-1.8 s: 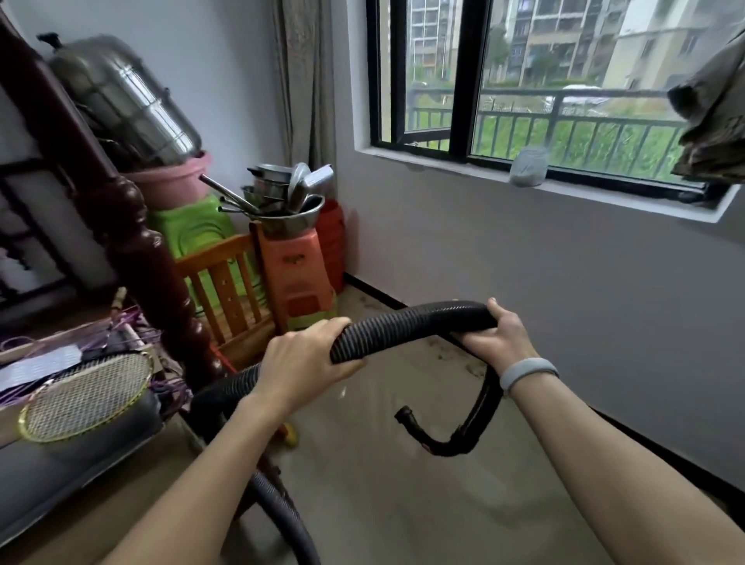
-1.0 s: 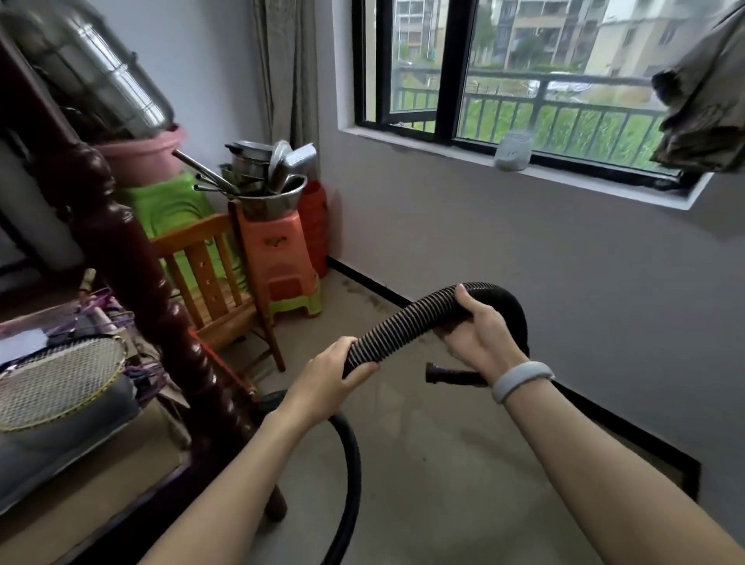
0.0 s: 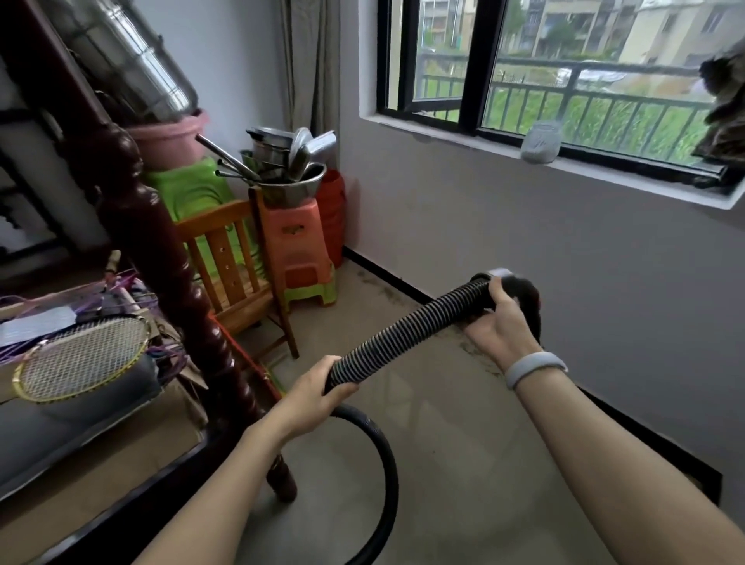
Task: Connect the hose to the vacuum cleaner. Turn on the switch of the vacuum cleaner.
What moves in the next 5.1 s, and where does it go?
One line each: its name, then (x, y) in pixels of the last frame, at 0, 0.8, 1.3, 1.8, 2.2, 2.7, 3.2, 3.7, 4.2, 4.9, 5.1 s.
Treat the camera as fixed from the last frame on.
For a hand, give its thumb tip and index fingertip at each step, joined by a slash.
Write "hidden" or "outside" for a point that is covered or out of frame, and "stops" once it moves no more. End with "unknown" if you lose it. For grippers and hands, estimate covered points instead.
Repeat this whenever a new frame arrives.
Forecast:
black vacuum hose with orange-trimmed handle and brush nozzle: (410, 331) (376, 384) (274, 520) outside outside outside outside outside outside outside outside
left hand: (356, 384)/(353, 367) (313, 470)/(310, 433) outside outside outside outside outside outside outside outside outside
right hand: (482, 275)/(464, 284) (391, 325)/(401, 328) (266, 545)/(265, 532) outside outside outside outside outside outside outside outside

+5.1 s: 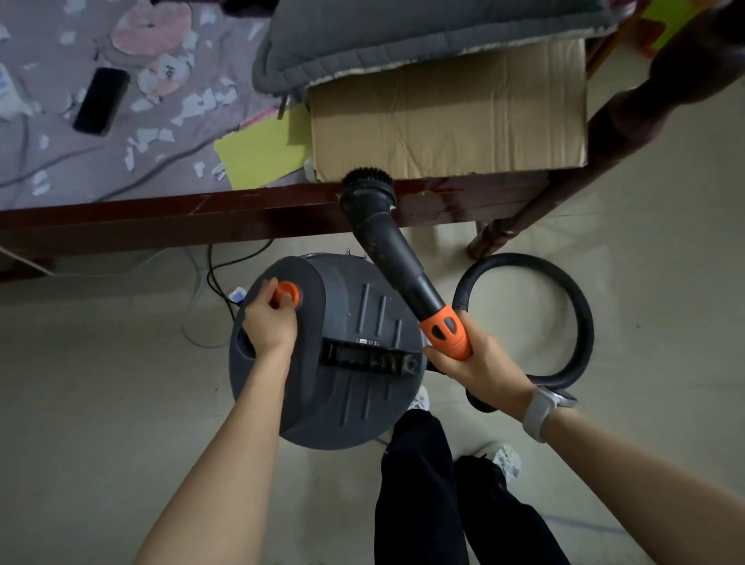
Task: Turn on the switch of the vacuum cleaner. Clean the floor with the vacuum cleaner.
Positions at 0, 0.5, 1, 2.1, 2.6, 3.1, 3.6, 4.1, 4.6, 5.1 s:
black vacuum hose with orange-trimmed handle and brush nozzle: (454, 345) (648, 413) outside outside outside outside (713, 31) (707, 31) (698, 47) (718, 29)
orange vacuum knob: (286, 296) (308, 302) hidden hidden hidden hidden hidden hidden hidden hidden
left hand: (281, 292)/(269, 279) (494, 330)/(485, 307) outside outside outside outside (713, 40)/(703, 44) (713, 34)/(701, 43) (703, 49)/(699, 52) (730, 26)/(722, 34)
right hand: (422, 350)/(435, 333) (597, 405)/(622, 402) outside outside outside outside (731, 4)/(728, 12) (724, 0)/(717, 9) (716, 18)/(702, 30) outside/(719, 16)

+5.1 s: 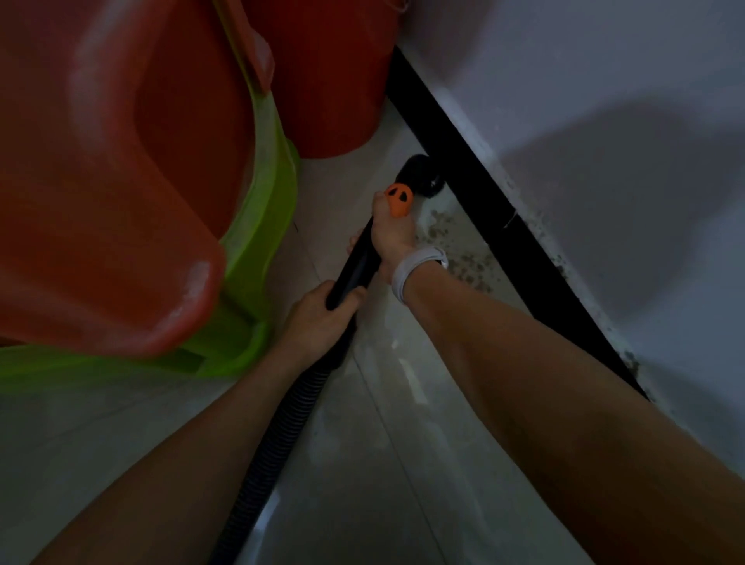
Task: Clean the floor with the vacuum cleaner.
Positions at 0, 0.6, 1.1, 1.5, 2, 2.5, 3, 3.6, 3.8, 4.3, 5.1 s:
black vacuum hose with orange-trimmed handle and brush nozzle: (356, 273) (373, 320) (383, 354) (384, 370) (326, 301) (320, 326) (296, 391) (347, 297) (339, 296) (289, 377) (339, 323)
left hand: (363, 282)/(357, 300) (373, 337)/(371, 348) (386, 375)/(376, 388) (383, 393)/(370, 406) (322, 321)/(318, 340) (315, 347)/(309, 363) (292, 423)/(279, 442) (342, 318)/(333, 341) (331, 317)/(325, 341) (277, 403)/(265, 429) (333, 338)/(330, 362)
right hand: (365, 190)/(368, 215) (399, 244)/(391, 262) (421, 278)/(416, 296) (428, 295)/(420, 308) (346, 217)/(347, 240) (345, 240)/(340, 260) (336, 305)/(329, 314) (362, 217)/(359, 237) (358, 218)/(352, 240) (317, 295)/(320, 308) (358, 241)/(357, 260)

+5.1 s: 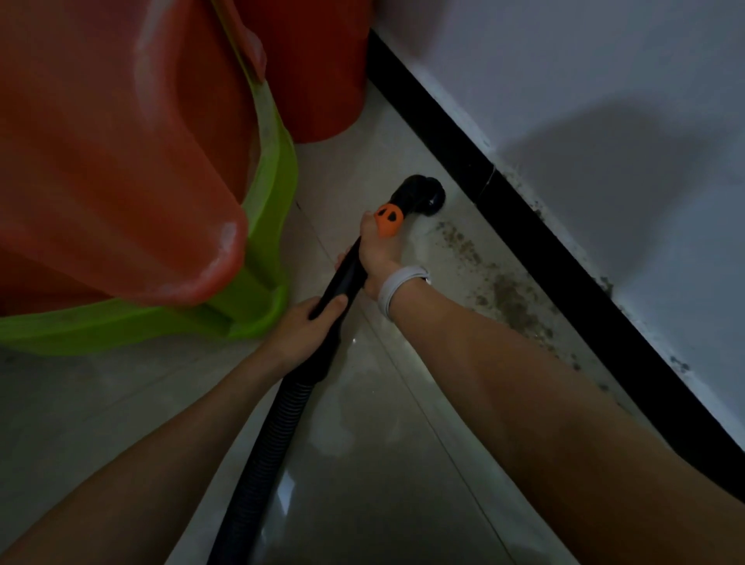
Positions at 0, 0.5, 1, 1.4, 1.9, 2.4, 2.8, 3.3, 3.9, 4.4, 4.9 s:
black vacuum hose with orange-trimmed handle and brush nozzle: (346, 281) (354, 257) (338, 309) (336, 337) (349, 302) (383, 315) (377, 369) (373, 416) (408, 459) (367, 394) (381, 358)
left hand: (343, 289)/(342, 313) (348, 271)/(344, 295) (331, 328)/(320, 353) (329, 355)/(307, 379) (341, 309)/(337, 346) (378, 320)/(369, 354) (373, 382)/(358, 414) (364, 430)/(345, 458) (401, 475)/(377, 499) (360, 409)/(343, 452) (378, 369)/(364, 418)
right hand: (355, 206)/(356, 228) (355, 190)/(353, 216) (357, 235)/(352, 264) (375, 269)/(367, 289) (370, 238)/(361, 259) (407, 256)/(398, 277) (409, 308)/(398, 328) (412, 354)/(400, 373) (465, 408)/(446, 416) (404, 332)/(396, 343) (411, 297)/(407, 315)

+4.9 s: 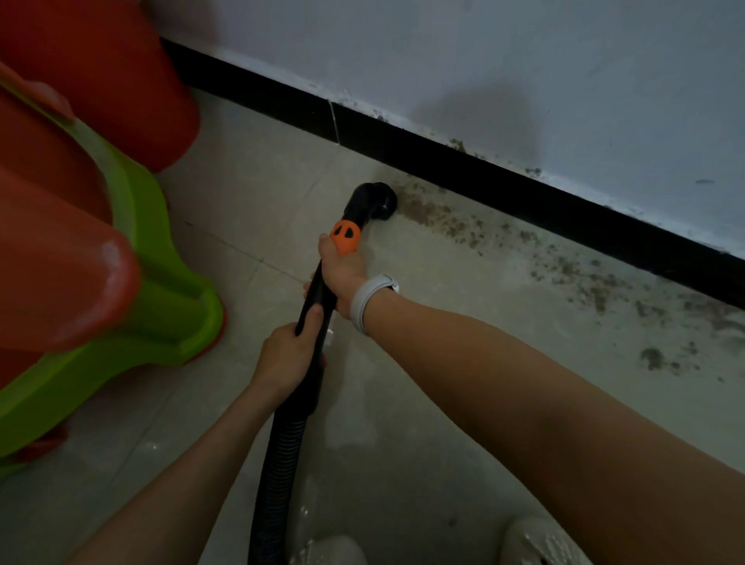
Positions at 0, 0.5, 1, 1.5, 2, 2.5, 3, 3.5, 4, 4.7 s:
black vacuum hose with orange-trimmed handle and brush nozzle: (318, 296) (347, 302) (380, 317) (392, 325) (321, 305) (341, 263) (361, 284) (371, 282) (377, 281) (434, 311)
left hand: (315, 301)/(328, 346) (346, 310)/(349, 357) (380, 324)/(374, 370) (388, 330)/(381, 373) (316, 310)/(332, 355) (338, 266)/(351, 311) (359, 287)/(364, 335) (367, 287)/(371, 330) (374, 288)/(375, 328) (432, 316)/(423, 358)
right hand: (314, 234)/(326, 256) (351, 244)/(357, 264) (396, 261)/(392, 277) (411, 267)/(404, 285) (317, 245)/(327, 258) (336, 204)/(347, 227) (365, 226)/(369, 244) (380, 226)/(379, 244) (375, 227)/(376, 246) (453, 255)/(444, 270)

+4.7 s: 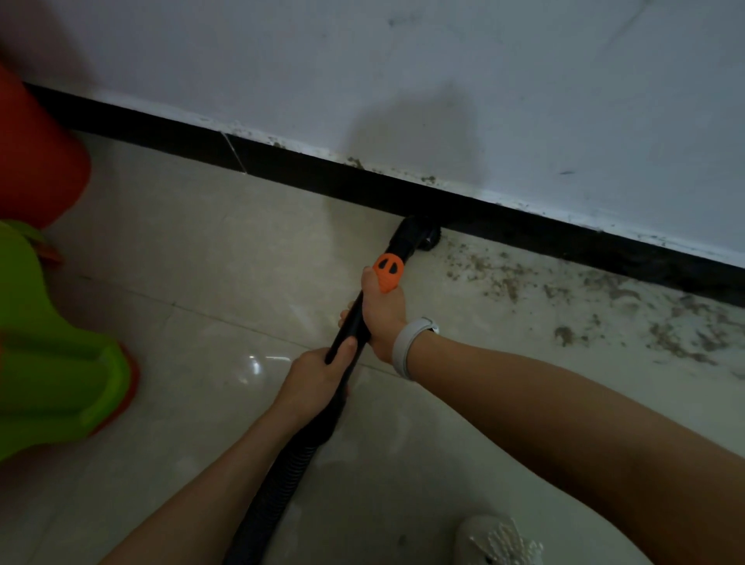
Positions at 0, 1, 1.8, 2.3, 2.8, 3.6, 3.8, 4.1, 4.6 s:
black vacuum hose with orange-trimmed handle and brush nozzle: (353, 328) (312, 342) (410, 395) (347, 379) (387, 381) (333, 510) (384, 505) (418, 468) outside
left hand: (349, 334)/(348, 378) (307, 350)/(309, 396) (403, 409)/(380, 444) (337, 388)/(320, 431) (377, 387)/(358, 430) (318, 536)/outside (365, 528)/(339, 550) (402, 496)/(369, 516) outside
right hand: (363, 270)/(360, 285) (318, 283)/(321, 298) (438, 348)/(431, 363) (372, 331)/(365, 344) (417, 336)/(408, 351) (370, 434)/(366, 457) (424, 441)/(418, 461) (449, 406)/(442, 427) (335, 541)/(313, 544)

